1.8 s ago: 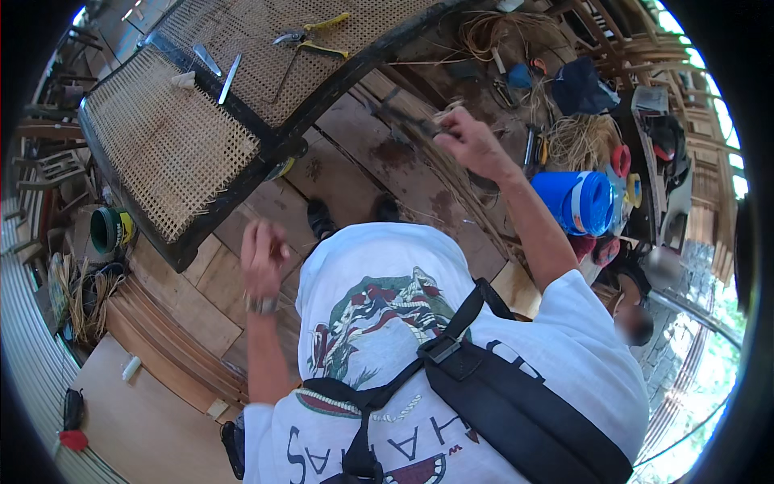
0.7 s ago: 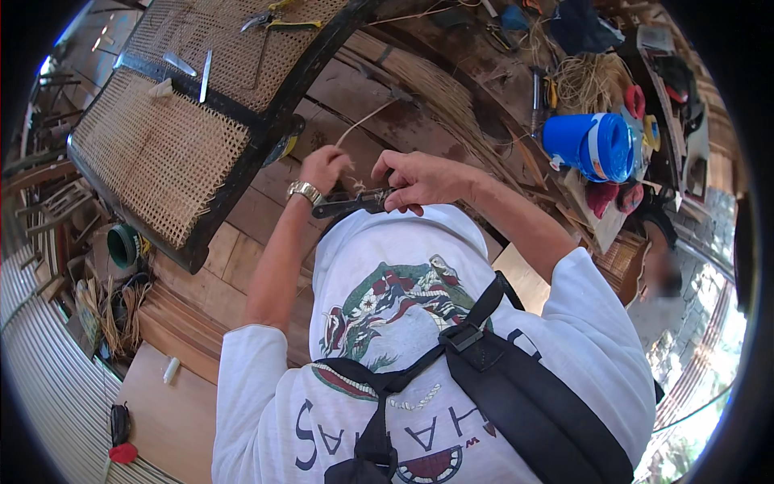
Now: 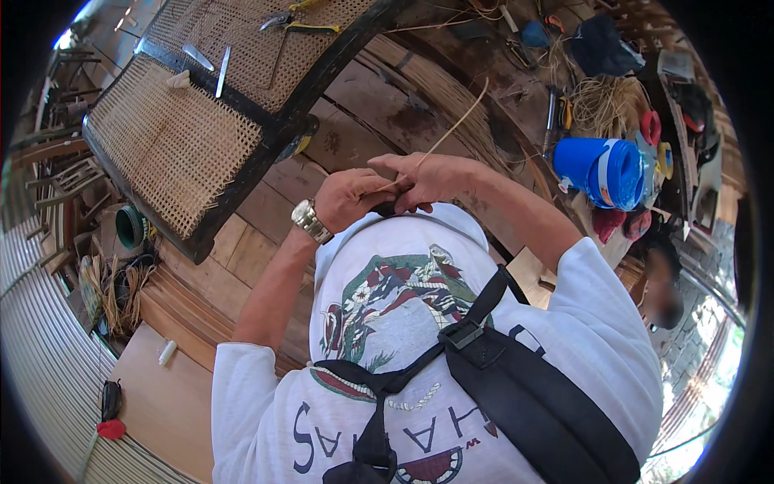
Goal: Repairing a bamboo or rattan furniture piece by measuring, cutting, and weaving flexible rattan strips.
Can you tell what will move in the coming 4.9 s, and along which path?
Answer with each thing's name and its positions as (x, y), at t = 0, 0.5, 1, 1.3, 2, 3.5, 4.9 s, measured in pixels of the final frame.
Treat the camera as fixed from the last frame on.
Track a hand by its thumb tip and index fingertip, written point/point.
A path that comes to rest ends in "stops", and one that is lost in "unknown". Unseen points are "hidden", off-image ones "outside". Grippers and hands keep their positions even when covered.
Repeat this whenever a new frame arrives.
black-handled pruning shears: (386, 207) (386, 185) (353, 137) (355, 120) (417, 75) (395, 166) (375, 160)
long thin rattan strip: (450, 131) (321, 104) (389, 174) (388, 172) (370, 132) (358, 116) (400, 140)
left hand: (384, 200)/(394, 189) (306, 151)/(297, 154) (343, 150)/(340, 149) (337, 132)/(336, 120) (337, 178)/(338, 171) (363, 145)/(364, 143) (388, 174)/(380, 186)
right hand: (398, 208)/(375, 167) (414, 183)/(415, 178) (368, 146)/(378, 148) (370, 128)/(376, 136) (427, 66)/(424, 76) (403, 164)/(407, 171) (390, 160)/(398, 171)

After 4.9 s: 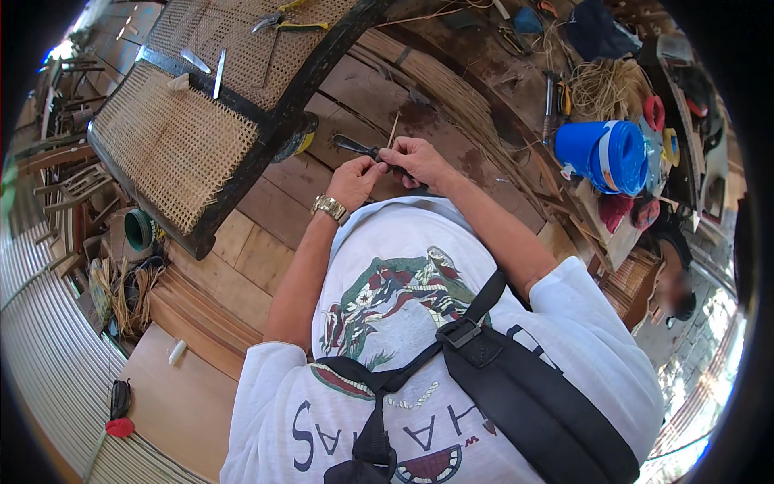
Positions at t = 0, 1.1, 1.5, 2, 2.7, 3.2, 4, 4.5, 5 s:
black-handled pruning shears: (369, 151) (362, 133) (417, 96) (486, 54) (403, 104) (414, 88) (378, 118) (409, 150) (438, 119)
long thin rattan strip: (393, 131) (387, 114) (386, 156) (403, 133) (430, 97) (387, 147) (337, 116) (418, 122) (426, 98)
left hand: (383, 166)/(376, 178) (360, 164)/(358, 159) (337, 203)/(327, 216) (260, 355)/(257, 350) (418, 133)/(418, 137) (350, 187)/(344, 194) (317, 135)/(312, 119) (419, 118)/(426, 118) (348, 132)/(341, 131)
right hand: (383, 151)/(392, 162) (375, 130)/(383, 140) (438, 102)/(443, 112) (493, 59)/(494, 67) (423, 114)/(429, 118) (429, 97)/(435, 110) (419, 125)/(406, 55) (429, 157)/(414, 85) (454, 131)/(455, 136)

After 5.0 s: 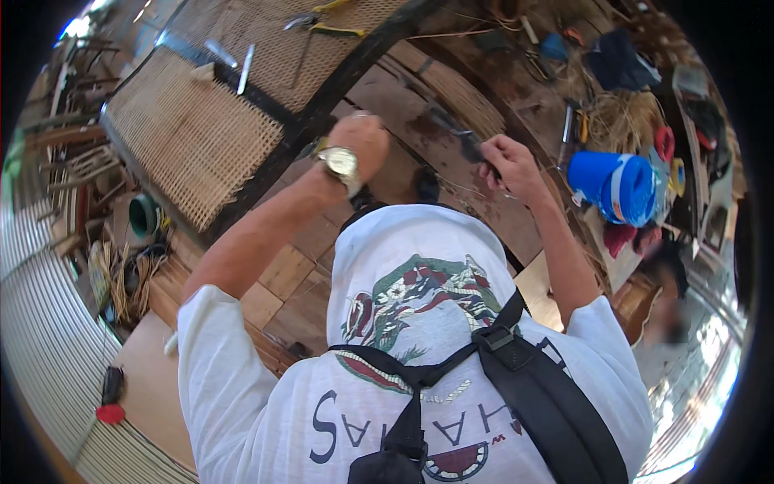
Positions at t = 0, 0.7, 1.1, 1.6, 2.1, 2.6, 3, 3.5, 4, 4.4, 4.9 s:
black-handled pruning shears: (466, 142) (515, 125) (449, 146) (454, 116) (485, 108) (300, 57) (278, 47) stops
long thin rattan strip: (460, 123) (477, 90) (461, 82) (393, 97) (297, 293) (325, 261) (357, 225) (414, 165) (383, 197) (361, 220) (418, 112)
small blue sponge: (554, 47) (554, 47) (554, 47) (554, 47) (554, 47) (554, 47) (554, 47) (554, 47) (553, 31) (577, 35) (436, 175)
left hand: (376, 144)/(370, 143) (418, 171)/(423, 159) (413, 164)/(419, 154) (406, 170)/(408, 158) (296, 296)/(291, 296) (304, 296)/(305, 293) (285, 214)/(288, 214) (274, 237)/(268, 245) (299, 300)/(300, 309) (362, 219)/(365, 227) (408, 152)/(405, 156)
right hand: (480, 154)/(480, 159) (529, 134)/(522, 145) (465, 155)/(463, 170) (471, 119)/(457, 126) (494, 112)/(489, 117) (306, 61)/(316, 59) (256, 176)/(262, 173) (507, 122)/(518, 124) (544, 59)/(537, 33) (571, 38)/(565, 33) (422, 150)/(408, 149)

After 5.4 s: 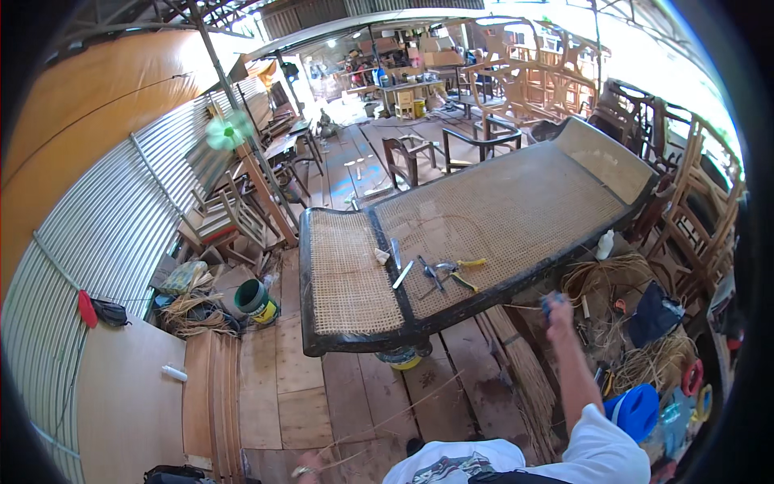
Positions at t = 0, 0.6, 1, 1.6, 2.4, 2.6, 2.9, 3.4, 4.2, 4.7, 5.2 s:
long thin rattan strip: (417, 405) (415, 403) (452, 390) (445, 375) (394, 436) (382, 432) (359, 425) (382, 347) (358, 348) (377, 363) (300, 301)
small blue sponge: (551, 305) (437, 414) (456, 361) (479, 345) (532, 338) (537, 302) (551, 295) (573, 285) stops
left hand: (329, 450)/(324, 453) (412, 402)/(412, 398) (436, 384)/(431, 375) (426, 396)/(424, 401) (330, 467)/(331, 469) (344, 467)/(341, 468) (370, 446)/(368, 451) (365, 353)/(364, 353) (317, 354)/(312, 355) (307, 396)/(306, 400) (328, 439)/(327, 444)
right hand: (546, 296)/(547, 298) (431, 419)/(421, 405) (454, 354)/(453, 357) (474, 333)/(472, 338) (529, 334)/(544, 333) (529, 305)/(544, 300) (564, 267)/(577, 258) (403, 343)/(403, 342) (401, 342)/(404, 343) (446, 343)/(448, 340) (386, 276)/(389, 268)

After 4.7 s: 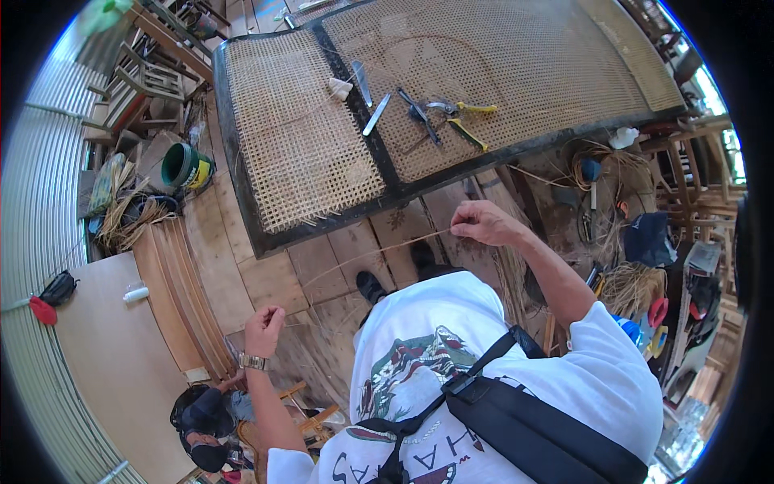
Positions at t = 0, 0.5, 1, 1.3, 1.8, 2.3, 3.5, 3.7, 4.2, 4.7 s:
long thin rattan strip: (363, 255) (238, 169) (326, 311) (347, 305) (355, 241) (355, 277) (379, 271) (348, 268) (364, 250) (324, 198)
off-white lump of wax: (340, 88) (340, 88) (339, 77) (372, 114) (406, 244) (355, 268) (453, 96) (389, 260) (385, 203) (482, 97)
left hand: (281, 311)/(281, 314) (321, 357)/(320, 360) (324, 325)/(318, 323) (319, 316)/(314, 317) (337, 258)/(334, 259) (340, 262)/(337, 266) (310, 368)/(309, 373) (345, 280)/(342, 285) (347, 291)/(344, 296) (256, 460)/(260, 460)
right hand: (457, 230)/(457, 224) (354, 113)/(357, 100) (342, 82)/(342, 64) (385, 101)/(380, 96) (411, 228)/(406, 230) (351, 241)/(351, 248) (486, 93)/(470, 92) (386, 229)/(381, 247) (393, 176)/(389, 193) (489, 89)/(488, 97)

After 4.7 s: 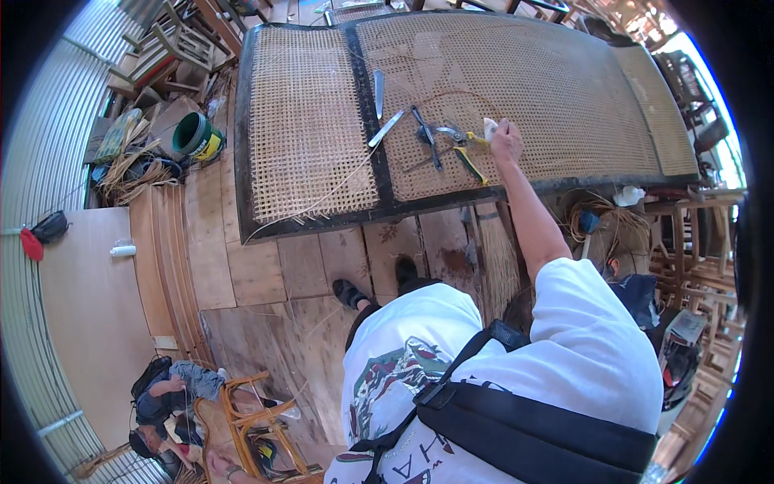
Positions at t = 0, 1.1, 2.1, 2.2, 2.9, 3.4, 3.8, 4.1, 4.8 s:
long thin rattan strip: (321, 200) (417, 251) (427, 291) (422, 287) (441, 315) (399, 200) (358, 219) (398, 98) (461, 223)
off-white lump of wax: (490, 128) (413, 145) stops
left hand: (210, 440)/(214, 441) (283, 226)/(277, 216) (331, 83)/(329, 90) (344, 95)/(346, 100) (312, 129)/(313, 134) (288, 243)/(292, 245) (276, 259)/(280, 261) (285, 231)/(289, 230) (218, 123)/(218, 122)
right hand: (499, 121)/(496, 129) (439, 257)/(438, 260) (423, 330)/(423, 330) (424, 321)/(422, 321) (476, 300)/(475, 302) (600, 101)/(600, 93) (349, 144)/(351, 147) (340, 152)/(353, 137) (558, 285)/(559, 284)

